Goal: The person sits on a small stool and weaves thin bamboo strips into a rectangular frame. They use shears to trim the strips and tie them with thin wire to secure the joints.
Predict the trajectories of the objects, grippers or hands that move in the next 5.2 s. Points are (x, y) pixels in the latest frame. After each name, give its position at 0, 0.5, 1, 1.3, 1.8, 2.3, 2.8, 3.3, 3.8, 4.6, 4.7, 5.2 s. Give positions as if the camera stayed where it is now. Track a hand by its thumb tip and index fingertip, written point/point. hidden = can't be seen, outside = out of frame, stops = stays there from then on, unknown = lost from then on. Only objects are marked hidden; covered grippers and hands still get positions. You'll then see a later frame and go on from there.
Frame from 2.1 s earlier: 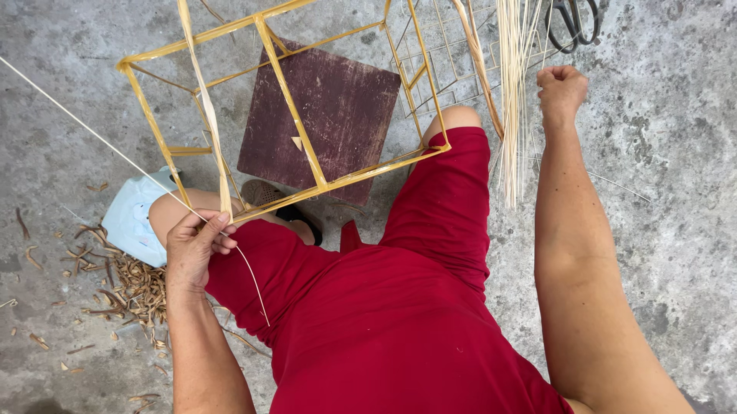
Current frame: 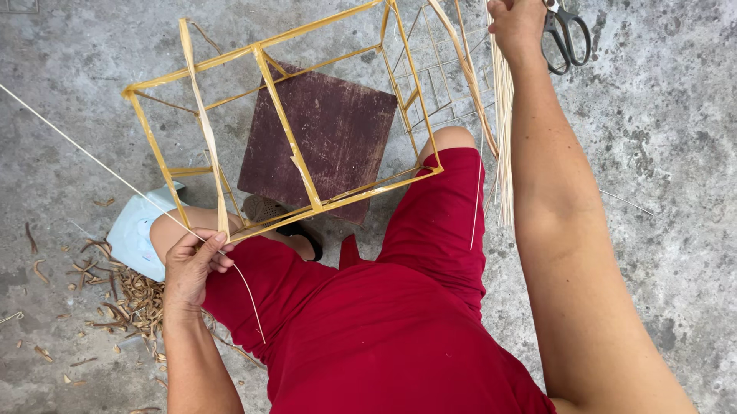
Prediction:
yellow rectangular bamboo frame: (286, 124) (283, 123) (286, 123) (285, 122) (284, 121) (285, 122) (291, 122) (306, 130) (311, 125) (311, 126) (311, 128) (305, 132)
thin bamboo strip: (115, 175) (132, 193) (124, 188) (123, 188) (134, 195) (124, 184) (147, 168) (204, 198) (205, 195) (208, 201) stops
thin bamboo strip: hidden hidden hidden hidden (532, 70) (567, 67) (626, 100) (327, 114) (248, 161) (242, 173) (238, 176) (234, 186)
flat tan binding strip: (204, 121) (205, 124) (205, 123) (205, 123) (205, 124) (207, 125) (212, 129) (234, 155) (231, 163) (227, 168) (226, 168) (220, 172)
left hand: (220, 235)/(222, 235) (219, 237)/(221, 237) (220, 236)/(221, 236) (220, 236)/(221, 236) (219, 237)/(221, 237) (220, 235)/(222, 235) (225, 233)/(227, 229) (234, 220)/(235, 221) (236, 217)/(236, 217) (238, 218)/(238, 214) (239, 218)/(238, 212) (237, 219)/(226, 190)

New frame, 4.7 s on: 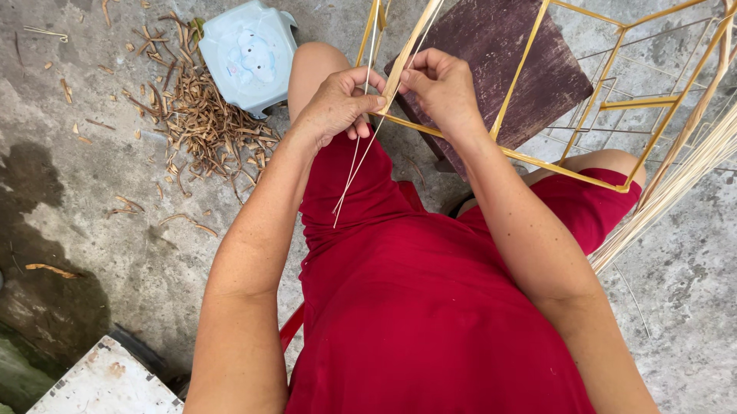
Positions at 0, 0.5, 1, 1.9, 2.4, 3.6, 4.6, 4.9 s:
yellow rectangular bamboo frame: (532, 63) (524, 63) (530, 58) (532, 47) (530, 47) (533, 46) (516, 44) (499, 43)
thin bamboo strip: (370, 63) (370, 66) (371, 51) (373, 45) (375, 45) (376, 42) (367, 33) outside
thin bamboo strip: (415, 58) (407, 65) (404, 67) (389, 45) (384, 47) (402, 43) (390, 35) outside
flat tan binding strip: (412, 41) (408, 40) (420, 35) (431, 48) (432, 191) (440, 165) (457, 5) outside
left hand: (383, 100)/(385, 94) (384, 100)/(391, 63) (380, 102)/(393, 67) (381, 121)/(384, 111) (382, 120)/(383, 111) (347, 80)/(345, 65) (386, 108)/(385, 116) (376, 110)/(375, 118)
right hand: (404, 71)/(404, 71) (395, 80)/(395, 77) (393, 148)/(398, 106) (402, 138)/(400, 139) (438, 201)/(429, 207) (415, 165)/(416, 167) outside (729, 156)/(730, 148)

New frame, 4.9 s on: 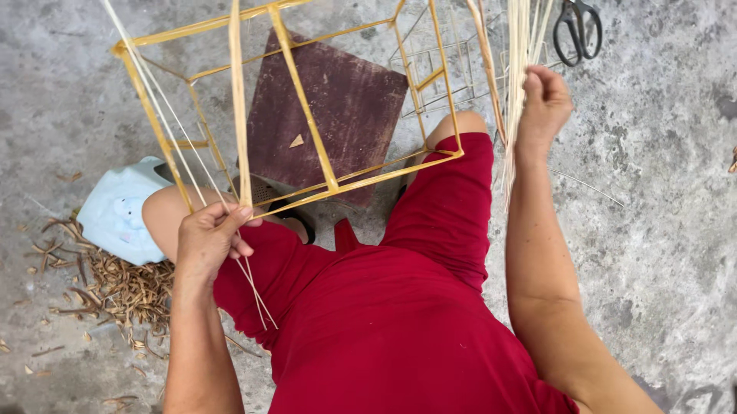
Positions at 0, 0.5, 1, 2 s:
thin bamboo strip: (161, 118) (154, 114) stops
thin bamboo strip: (179, 121) (172, 110) stops
thin bamboo strip: hidden (523, 92) (532, 78) (561, 60)
right hand: (521, 71)/(518, 65) (520, 112)/(523, 113) (529, 97)/(526, 100) (548, 92)/(547, 82)

